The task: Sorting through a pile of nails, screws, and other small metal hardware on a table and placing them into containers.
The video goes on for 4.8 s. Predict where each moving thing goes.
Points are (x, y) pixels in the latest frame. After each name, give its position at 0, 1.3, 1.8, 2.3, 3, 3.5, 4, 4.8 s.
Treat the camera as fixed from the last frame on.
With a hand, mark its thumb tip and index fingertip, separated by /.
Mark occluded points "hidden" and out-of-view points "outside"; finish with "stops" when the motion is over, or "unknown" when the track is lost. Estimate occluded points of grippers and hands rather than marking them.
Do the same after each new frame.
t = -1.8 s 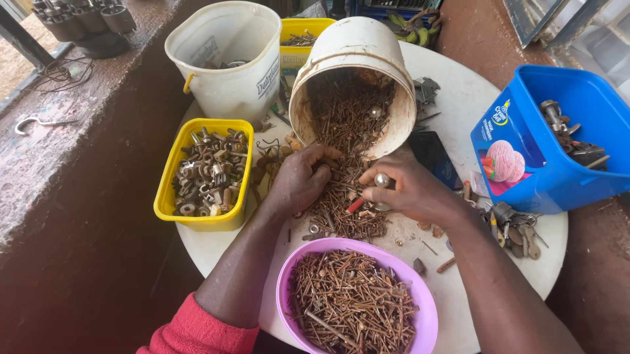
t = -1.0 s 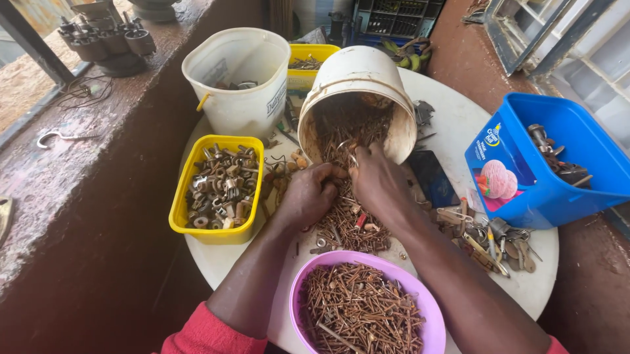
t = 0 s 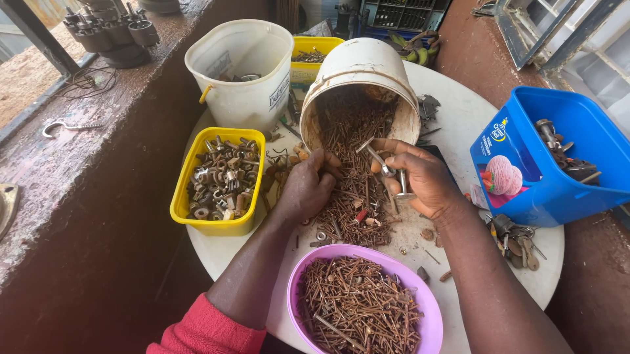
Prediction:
silver round-headed bolt: (404, 185) (529, 162) hidden hidden hidden hidden hidden hidden
silver flat-headed bolt: (374, 154) (555, 76) hidden hidden hidden hidden hidden hidden
right hand: (386, 163)/(370, 144) (539, 92)/(528, 97) (432, 132)/(424, 127) (348, 102)/(350, 93) (375, 146)/(365, 132) (611, 147)/(614, 139) (345, 127)/(362, 104) (363, 149)/(347, 130)

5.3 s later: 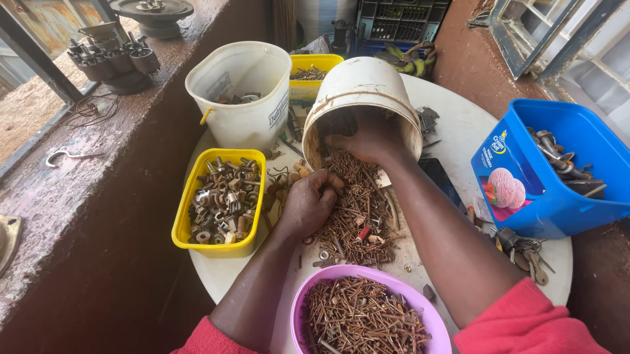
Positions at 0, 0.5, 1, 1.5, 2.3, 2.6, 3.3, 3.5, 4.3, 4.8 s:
left hand: (330, 189)/(341, 185) (331, 189)/(341, 187) (328, 191)/(339, 189) (325, 189)/(339, 189) (317, 180)/(327, 174) (335, 188)/(338, 179) (345, 189)/(346, 184) (344, 189)/(345, 183) (338, 188)/(339, 185) (335, 185)/(338, 183)
right hand: (322, 132)/(347, 109) (337, 150)/(346, 125) (361, 197)/(342, 172) (357, 196)/(346, 195) (366, 193)/(359, 162) (367, 204)/(357, 191) (364, 176)/(358, 172) (369, 150)/(374, 138) (368, 145)/(361, 121) (368, 167)/(364, 138)

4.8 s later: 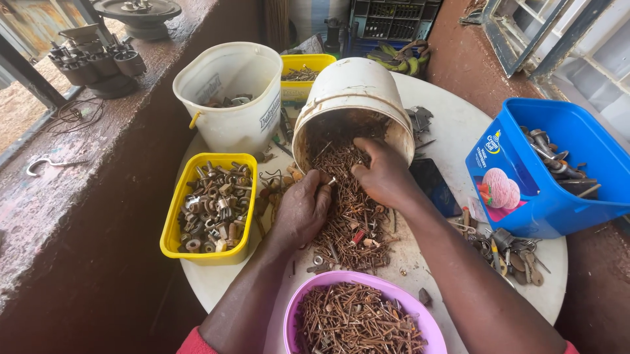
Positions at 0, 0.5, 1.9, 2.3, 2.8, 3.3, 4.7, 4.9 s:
thin silver screw: (332, 181) (321, 173) (328, 148) hidden hidden hidden hidden hidden
long rusty nail: hidden hidden (366, 183) (363, 191) (375, 211) hidden hidden hidden
left hand: (328, 187)/(330, 185) (319, 181)/(323, 178) (321, 177)/(323, 155) (327, 185)/(326, 181) (318, 173)/(325, 173) (321, 180)/(322, 178) (317, 188)/(325, 189) (316, 188)/(324, 189)
right hand: (360, 168)/(356, 139) (376, 180)/(352, 147) (372, 175)/(350, 163) (368, 196)/(353, 186) (376, 205)/(356, 193) (376, 202)/(353, 197) (345, 188)/(347, 185) (348, 192)/(347, 188)

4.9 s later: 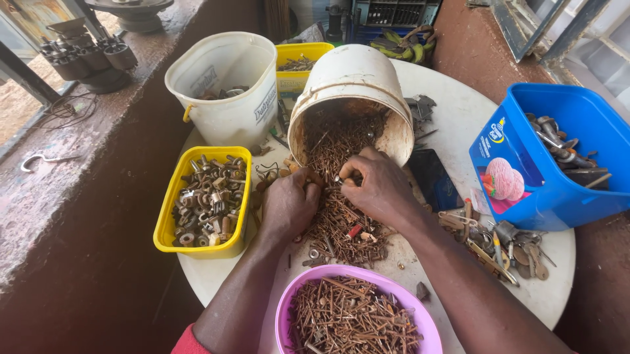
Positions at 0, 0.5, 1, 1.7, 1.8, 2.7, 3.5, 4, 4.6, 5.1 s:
short silver bolt: (338, 179) (348, 174) (359, 169) (239, 180) hidden hidden hidden hidden hidden hidden
left hand: (313, 181)/(321, 182) (312, 181)/(321, 178) (312, 180)/(320, 177) (326, 187)/(317, 191) (325, 183)/(314, 193) (302, 174)/(302, 170) (306, 169)/(303, 176) stops
right hand: (345, 185)/(344, 181) (338, 177)/(336, 178) (367, 157)/(351, 147) (243, 169)/(233, 152) (288, 150)/(278, 147) (353, 188)/(346, 186) (319, 159)/(318, 153) (331, 210)/(327, 208) (358, 156)/(349, 141) (339, 203)/(329, 175)

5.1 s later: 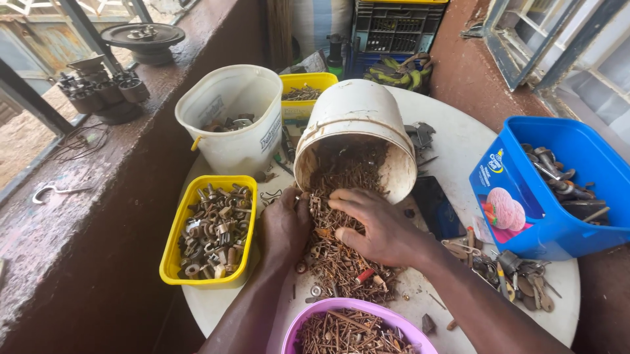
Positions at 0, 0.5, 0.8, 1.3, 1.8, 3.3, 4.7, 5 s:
left hand: (308, 196)/(306, 199) (306, 193)/(307, 199) (321, 199)/(302, 222) (313, 198)/(308, 215) (315, 201)/(305, 207) (322, 213)/(320, 198) (319, 212)/(329, 212) (306, 210)/(317, 203)
right hand: (338, 231)/(328, 202) (345, 256)/(324, 236) (335, 271)/(320, 272) (357, 227)/(341, 211) (396, 197)/(373, 189) (359, 202)/(349, 181) (565, 156)/(603, 147) (385, 199)/(377, 184)

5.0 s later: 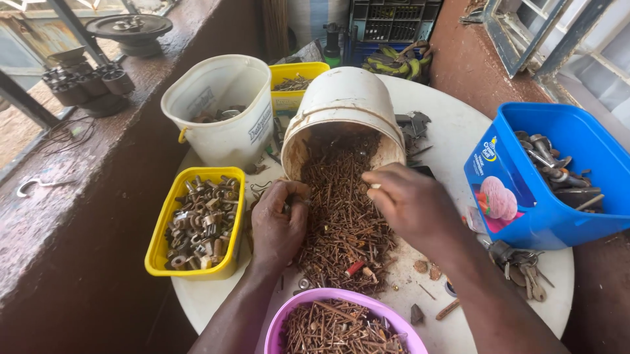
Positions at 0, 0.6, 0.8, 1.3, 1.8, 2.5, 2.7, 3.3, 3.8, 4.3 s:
left hand: (296, 202)/(306, 194) (299, 200)/(310, 186) (315, 200)/(317, 182) (314, 195)/(314, 179) (291, 190)/(296, 182) (311, 196)/(305, 187) (296, 190)/(296, 184) stops
right hand: (374, 189)/(367, 174) (370, 177)/(360, 166) (361, 184)/(354, 160) (376, 159)/(362, 142) (363, 174)/(348, 171) (311, 193)/(313, 176) (345, 156)/(331, 151) (337, 172)/(326, 174) (343, 180)/(337, 179) (359, 174)/(348, 169)

